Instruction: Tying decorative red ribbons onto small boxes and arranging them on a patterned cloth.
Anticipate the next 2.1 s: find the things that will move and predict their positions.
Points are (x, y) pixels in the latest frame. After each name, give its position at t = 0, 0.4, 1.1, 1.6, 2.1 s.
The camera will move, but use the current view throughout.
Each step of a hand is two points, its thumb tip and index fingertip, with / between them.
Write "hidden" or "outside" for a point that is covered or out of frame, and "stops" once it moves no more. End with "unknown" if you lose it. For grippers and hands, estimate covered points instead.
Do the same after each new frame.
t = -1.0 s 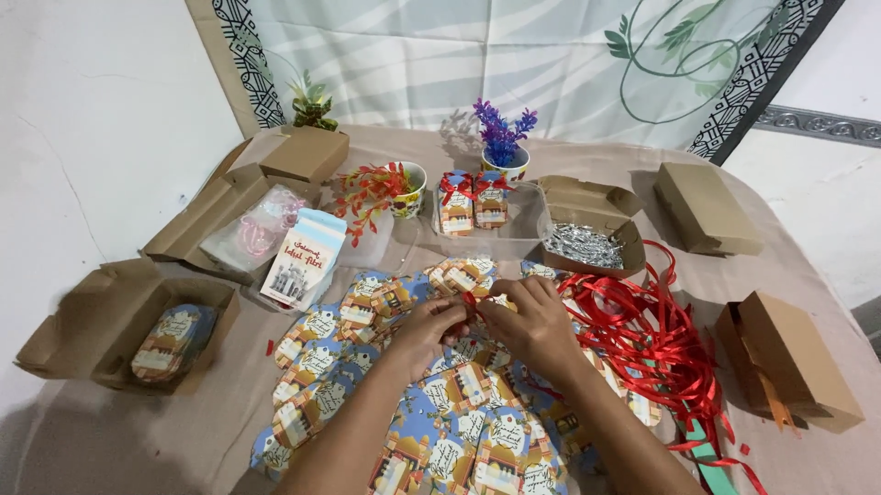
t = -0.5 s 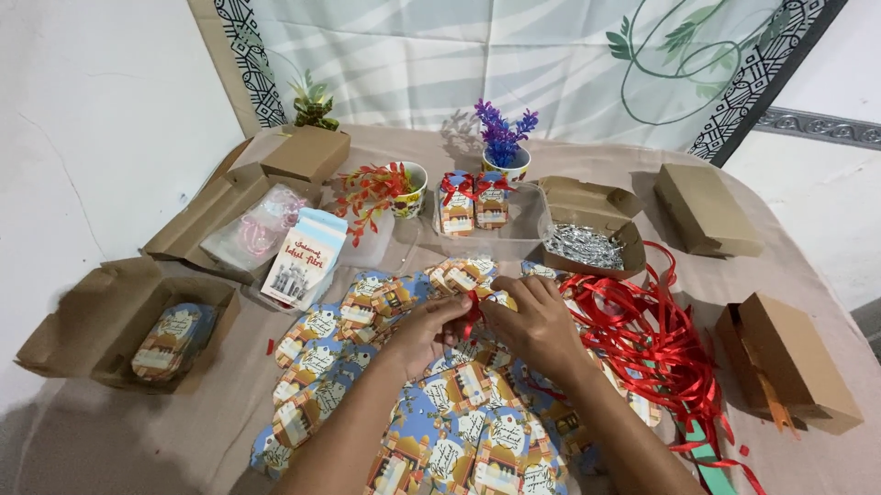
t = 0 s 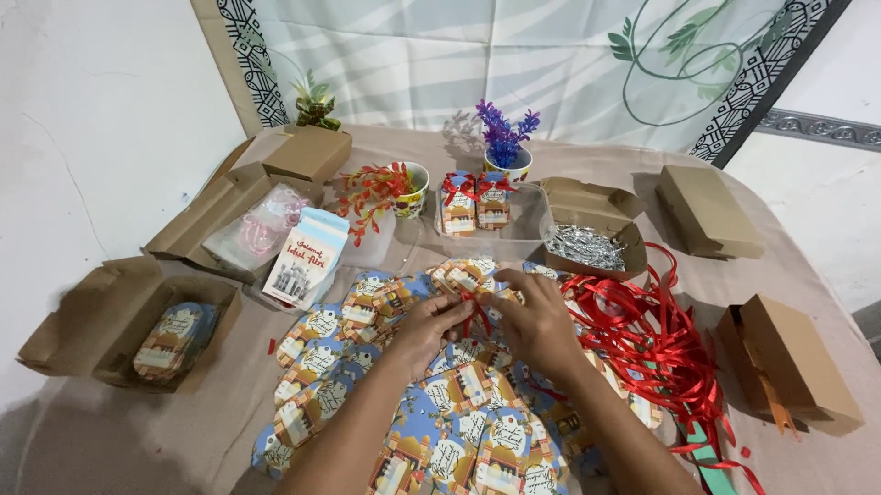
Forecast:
right hand: (505, 303)/(482, 300) (477, 319)/(478, 309) (485, 313)/(483, 306) (486, 303)/(487, 297) (480, 310)/(477, 311)

